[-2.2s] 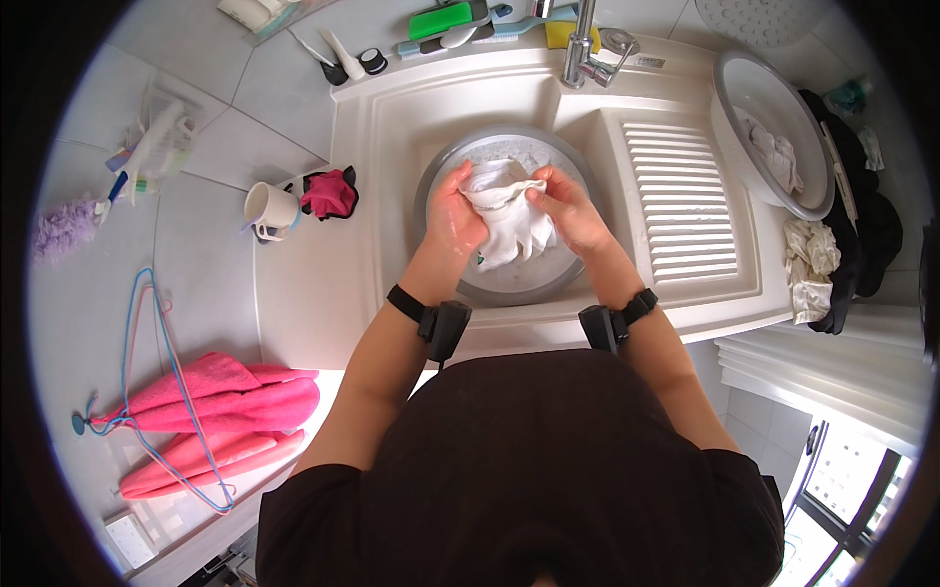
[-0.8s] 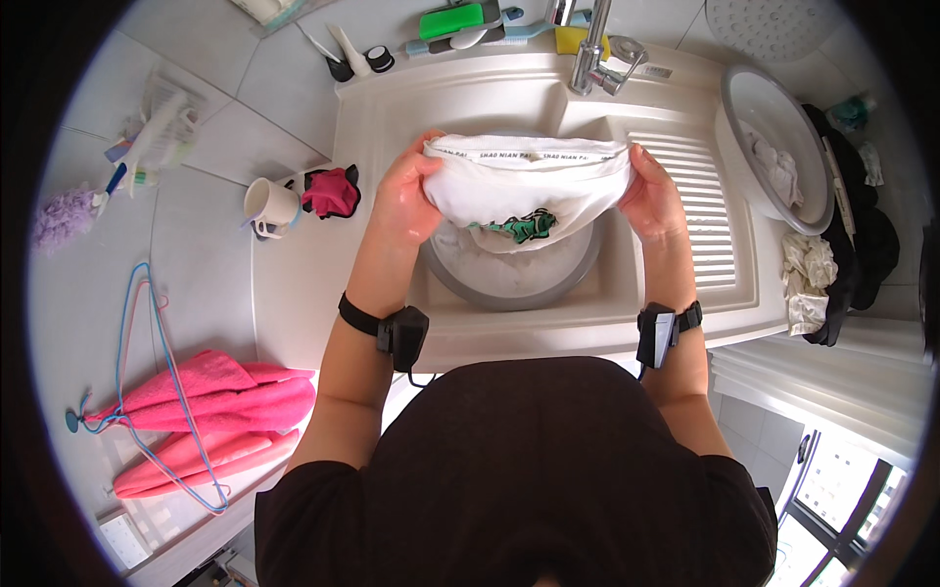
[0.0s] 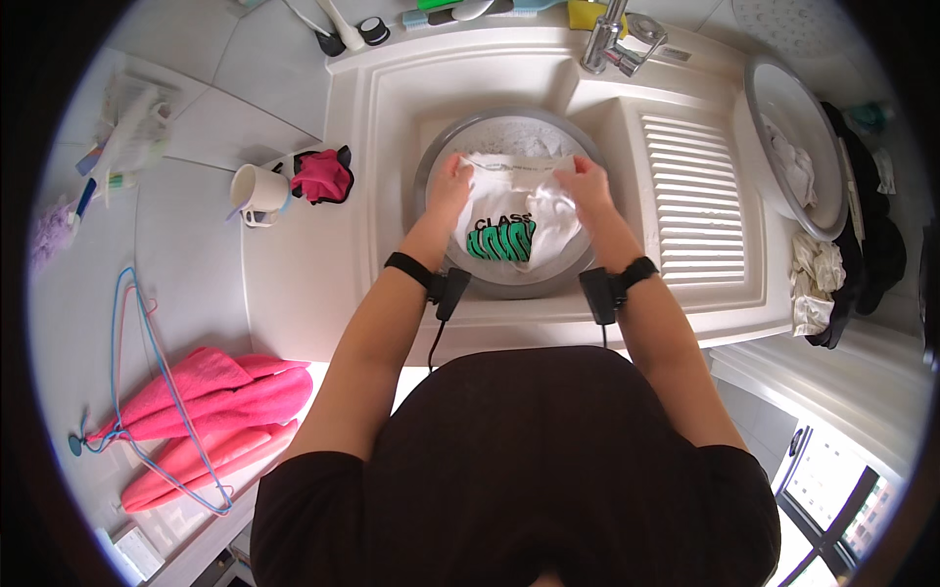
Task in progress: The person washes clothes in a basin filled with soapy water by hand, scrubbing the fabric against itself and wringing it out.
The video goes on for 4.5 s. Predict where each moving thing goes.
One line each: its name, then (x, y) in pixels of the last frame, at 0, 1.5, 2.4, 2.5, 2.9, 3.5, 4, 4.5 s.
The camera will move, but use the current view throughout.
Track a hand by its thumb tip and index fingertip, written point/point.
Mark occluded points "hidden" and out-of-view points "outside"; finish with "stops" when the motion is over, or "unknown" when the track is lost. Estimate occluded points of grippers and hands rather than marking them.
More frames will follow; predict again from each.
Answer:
white T-shirt with green print: (519, 214) (509, 218) (521, 224) (524, 221) (530, 216) (520, 231) (516, 231) (510, 140)
left hand: (470, 166)/(471, 156) (474, 156)/(499, 168) (518, 173)/(530, 177) (495, 164)/(515, 170) (491, 158)/(515, 166) (460, 134)/(519, 144) (480, 133)/(527, 146) (514, 227)/(508, 157)
right hand: (553, 171)/(558, 162) (532, 178)/(528, 175) (528, 159)/(505, 168) (495, 170)/(490, 176) (490, 168)/(489, 174) (500, 142)/(507, 157) (507, 141)/(498, 169) outside

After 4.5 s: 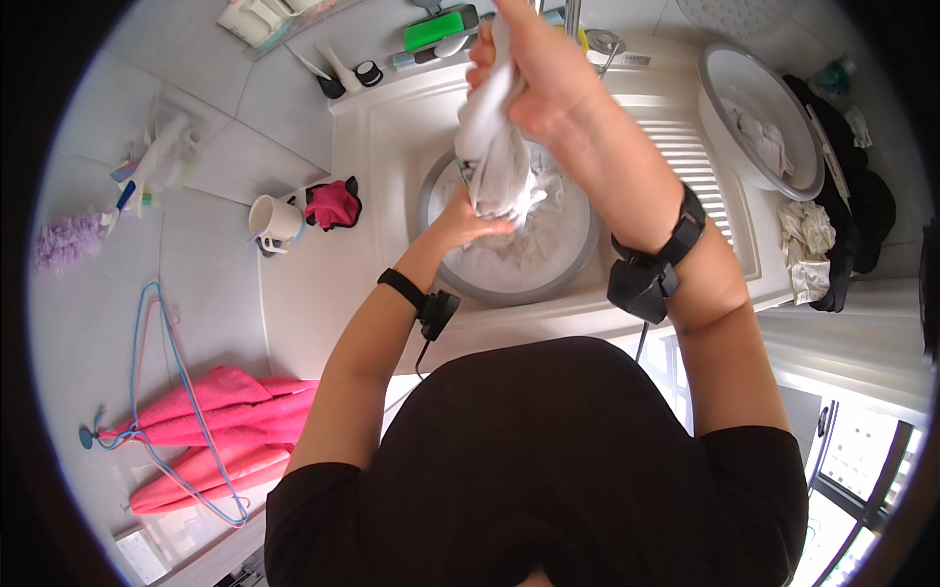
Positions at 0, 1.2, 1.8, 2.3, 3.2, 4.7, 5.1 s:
white T-shirt with green print: (496, 147) (510, 219) (509, 246) (515, 228) (509, 146) (491, 203) (466, 218)
left hand: (512, 231)/(501, 170) (487, 238)/(473, 189) (504, 267)/(503, 236) (505, 253)/(500, 226) (520, 250)/(530, 226) (510, 200)/(504, 174) (401, 207)/(403, 197)
right hand: outside/(477, 24) (505, 206)/(518, 173) (523, 241)/(519, 232) (540, 227)/(531, 215) (442, 70)/(440, 37) (539, 180)/(481, 176) (539, 173)/(501, 173)

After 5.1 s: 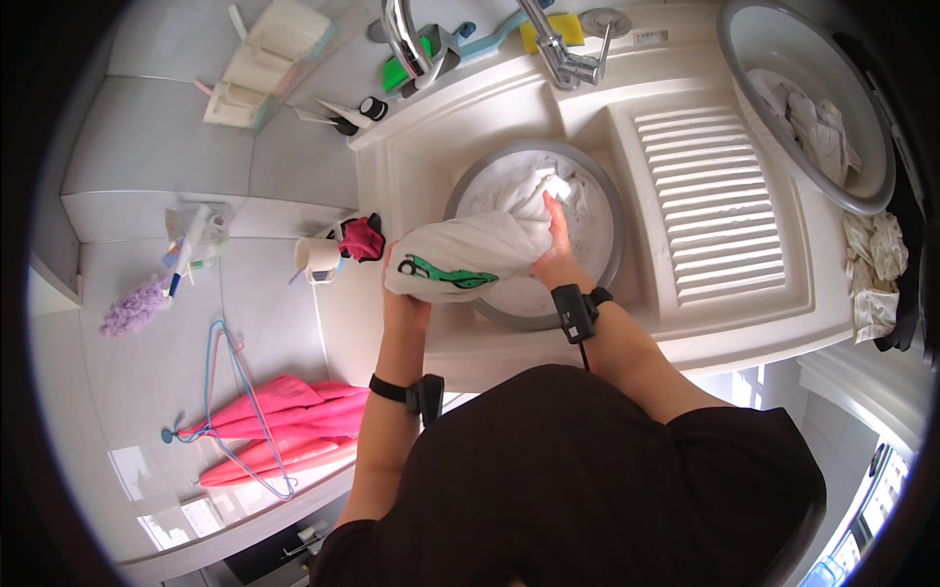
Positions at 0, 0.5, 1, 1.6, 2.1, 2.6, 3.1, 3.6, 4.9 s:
white T-shirt with green print: (470, 252) (491, 245) (493, 235) (487, 228) (488, 229) (492, 238) (499, 237) (497, 227) (484, 215)
left hand: (399, 255)/(405, 241) (435, 251)/(455, 256) (473, 260)/(490, 268) (472, 267)/(422, 214) (460, 254)/(439, 222) (457, 233)/(486, 235) (478, 233)/(513, 229) (433, 210)/(454, 204) (442, 234)/(440, 210)
right hand: (548, 193)/(512, 196) (533, 192)/(515, 189) (536, 184)/(511, 175) (552, 199)/(533, 202) (540, 198)/(531, 200) (512, 188)/(513, 166) (519, 172)/(492, 181) (541, 174)/(517, 176) (541, 183)/(531, 183)

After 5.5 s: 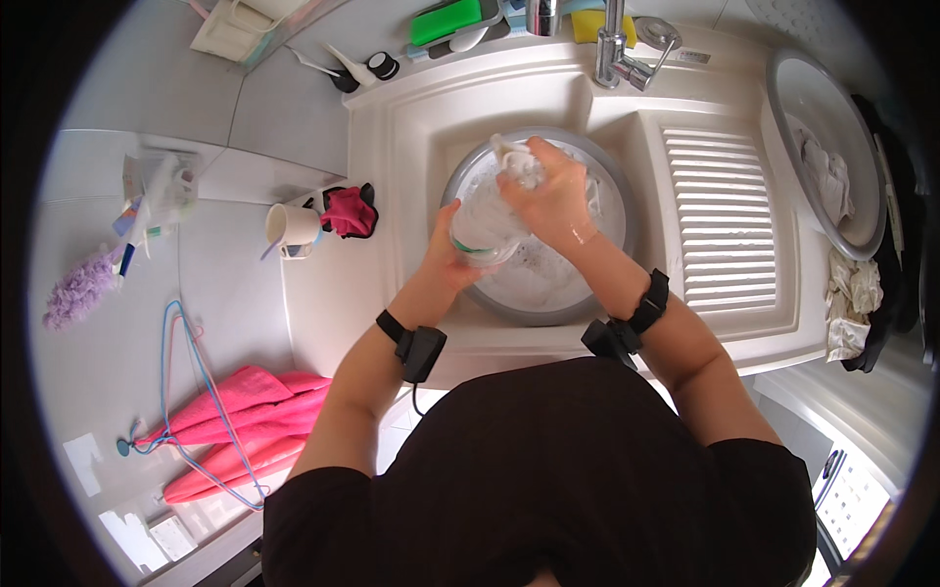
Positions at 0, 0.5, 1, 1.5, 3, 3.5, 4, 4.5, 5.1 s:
white T-shirt with green print: (492, 213) (479, 225) (507, 209) (516, 245) (497, 230) (468, 215) (466, 196) (785, 182) (870, 117)
left hand: (461, 198)/(498, 203) (498, 177)/(513, 191) (521, 164)/(519, 166) (526, 188)/(519, 198) (436, 225)/(471, 215) (410, 232)/(437, 202) (382, 209)/(434, 168) (762, 167)/(766, 121) (876, 108)/(875, 92)
right hand: (506, 177)/(519, 161) (486, 252)/(486, 241) (495, 281)/(499, 280) (489, 322)/(496, 318) (586, 155)/(570, 183) (555, 166)/(547, 179) (556, 185)/(550, 178) (806, 252)/(823, 172) (879, 172)/(868, 158)

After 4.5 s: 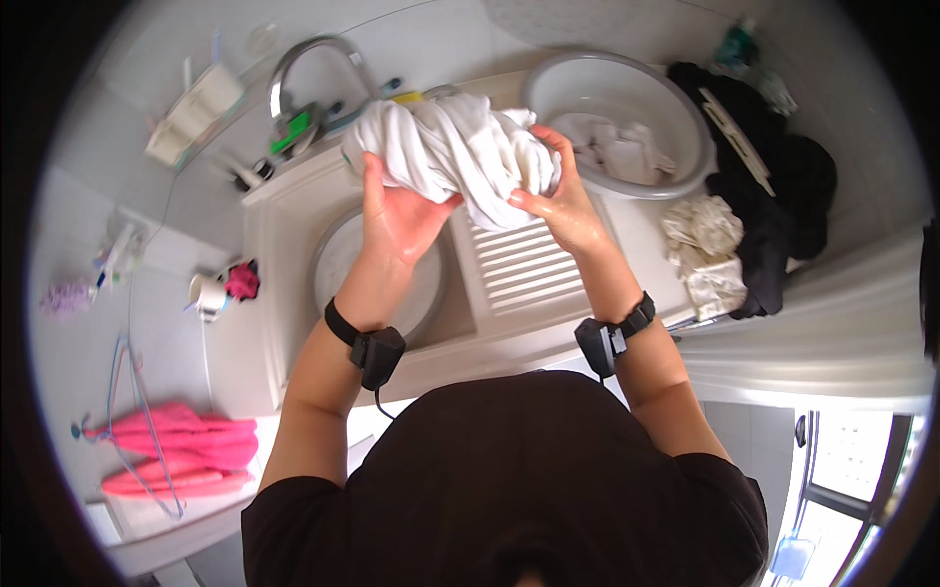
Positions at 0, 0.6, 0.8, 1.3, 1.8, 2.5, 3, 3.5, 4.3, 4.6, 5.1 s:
white T-shirt with green print: (452, 154) (596, 56) (622, 60) (636, 75) (650, 61) (646, 47) (600, 117) (580, 134) (556, 119) (558, 114) (555, 89)
left hand: (369, 152)/(430, 122) (553, 38)/(579, 28) (575, 37)/(603, 28) outside outside outside (517, 49)/(534, 43) (498, 117)/(496, 118) (455, 51)/(487, 62) (457, 41)/(495, 53) outside/(494, 3)
right hand: (513, 198)/(538, 131) (659, 104)/(645, 101) (676, 112)/(667, 102) (685, 128)/(681, 121) (691, 123)/(710, 105) (745, 75)/(739, 66) (641, 181)/(643, 182) (635, 179)/(635, 188) (641, 155)/(642, 145) (643, 161)/(647, 148) (647, 157)/(656, 147)

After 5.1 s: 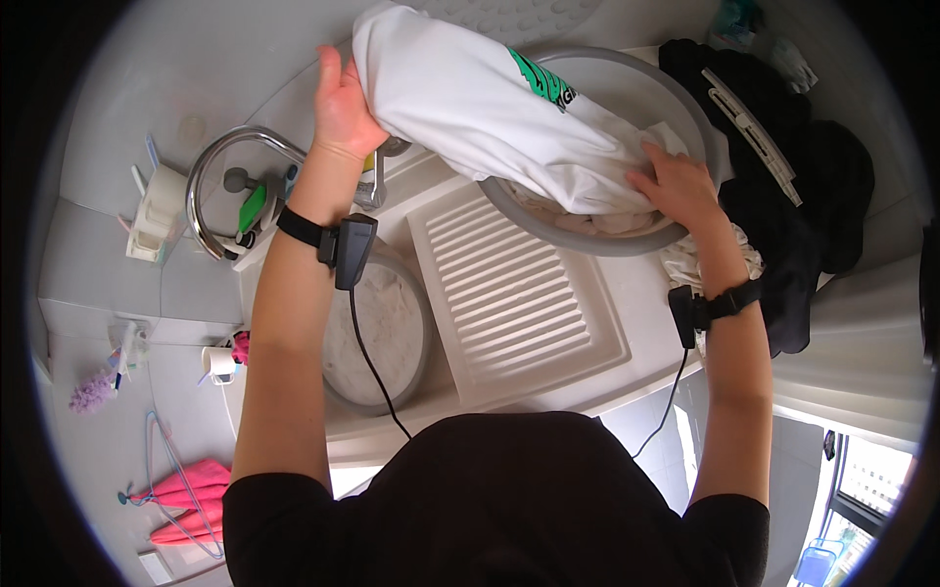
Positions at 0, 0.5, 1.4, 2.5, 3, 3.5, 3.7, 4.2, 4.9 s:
white T-shirt with green print: (502, 117) (515, 106) (548, 109) (583, 157) stops
plain white garment: hidden hidden hidden (390, 288) (390, 288) (401, 291) (405, 291) (420, 345) (334, 317)
left hand: (318, 46)/(398, 28) (299, 37)/(373, 17) (314, 20)/(393, 12) (317, 320)/(333, 315) (291, 323)/(306, 322) (380, 346)/(382, 327) (398, 365)/(403, 341) (390, 369)/(393, 331) (303, 327)/(312, 306)
right hand: (639, 178)/(651, 160) (673, 137)/(668, 141) (721, 116)/(684, 114) (357, 258)/(358, 265) (382, 271)/(380, 276) (404, 345)/(404, 305) (419, 352)/(415, 323) (401, 326)/(410, 310) (324, 259)/(326, 271)

